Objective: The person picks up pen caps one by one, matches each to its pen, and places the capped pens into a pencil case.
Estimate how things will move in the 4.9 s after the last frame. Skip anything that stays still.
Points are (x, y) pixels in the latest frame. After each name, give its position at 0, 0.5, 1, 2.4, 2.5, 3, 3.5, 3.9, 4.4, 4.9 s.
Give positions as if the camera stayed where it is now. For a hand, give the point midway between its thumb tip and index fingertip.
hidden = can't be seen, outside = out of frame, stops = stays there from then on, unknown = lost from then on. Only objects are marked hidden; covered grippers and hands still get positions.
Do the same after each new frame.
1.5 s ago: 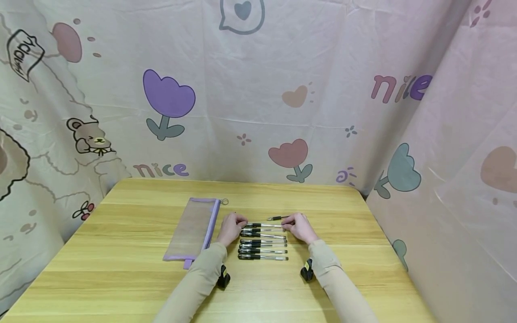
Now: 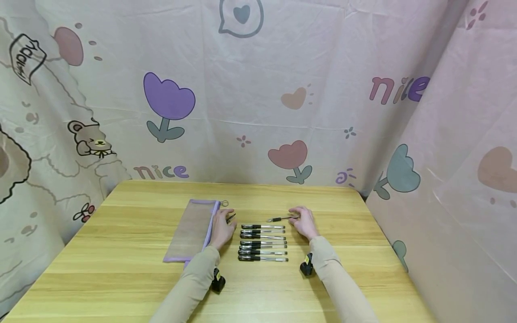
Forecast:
black gel pen: (284, 218) (285, 219) (285, 220) (278, 218) (277, 217) (274, 217) (271, 217) (271, 217) (267, 217) (265, 217)
clear pen cap with black clip: (231, 216) (231, 216) (231, 216) (239, 217) (240, 217) (246, 218) (247, 218) stops
left hand: (229, 217) (226, 219) (224, 219) (232, 216) (233, 217) (239, 217) (241, 217) stops
right hand: (285, 217) (284, 219) (284, 222) (278, 222) (278, 221) (275, 221) (273, 220) (272, 220) stops

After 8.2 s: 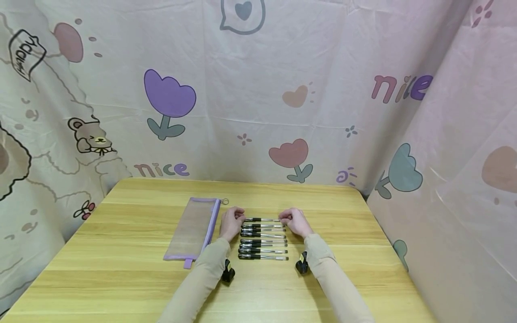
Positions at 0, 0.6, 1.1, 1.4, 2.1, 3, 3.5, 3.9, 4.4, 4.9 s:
left hand: (238, 216) (228, 220) (208, 235) (204, 244) (201, 249) stops
right hand: (275, 221) (278, 220) (280, 230) (281, 235) (282, 239) (280, 242) (279, 258) (277, 262) (274, 264) (273, 264)

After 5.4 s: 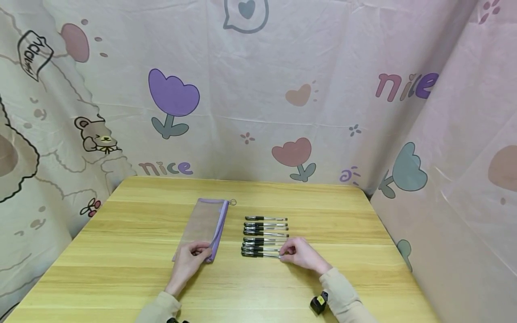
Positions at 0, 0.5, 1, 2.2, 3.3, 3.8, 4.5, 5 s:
black gel pen: (266, 255) (266, 254) (257, 240) (241, 227) (216, 223) (202, 225) stops
right hand: (274, 262) (275, 259) (264, 253) (233, 243) (206, 235) (203, 236) (236, 244) (269, 250)

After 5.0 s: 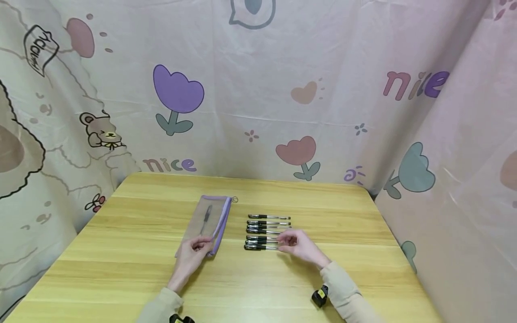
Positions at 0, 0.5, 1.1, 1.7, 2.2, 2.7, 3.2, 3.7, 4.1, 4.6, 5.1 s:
black gel pen: (268, 248) (268, 248) (268, 248) (267, 246) (257, 237) (250, 226) (238, 222) (226, 222) (218, 222) (209, 223) (209, 223)
right hand: (272, 248) (271, 253) (271, 253) (271, 250) (261, 244) (246, 240) (230, 231) (219, 228) (207, 231) (211, 231) (250, 242)

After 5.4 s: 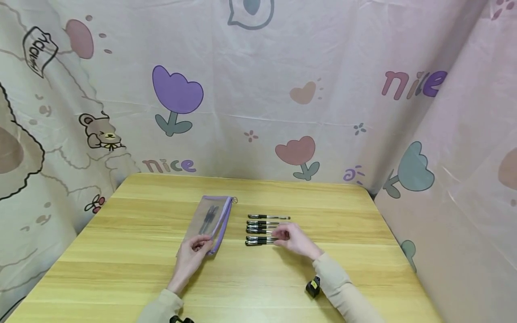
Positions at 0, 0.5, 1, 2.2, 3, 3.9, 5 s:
black gel pen: (268, 242) (268, 242) (268, 243) (257, 232) (246, 225) (223, 221) (213, 222)
right hand: (268, 244) (269, 246) (269, 247) (259, 239) (240, 232) (215, 226) (242, 239)

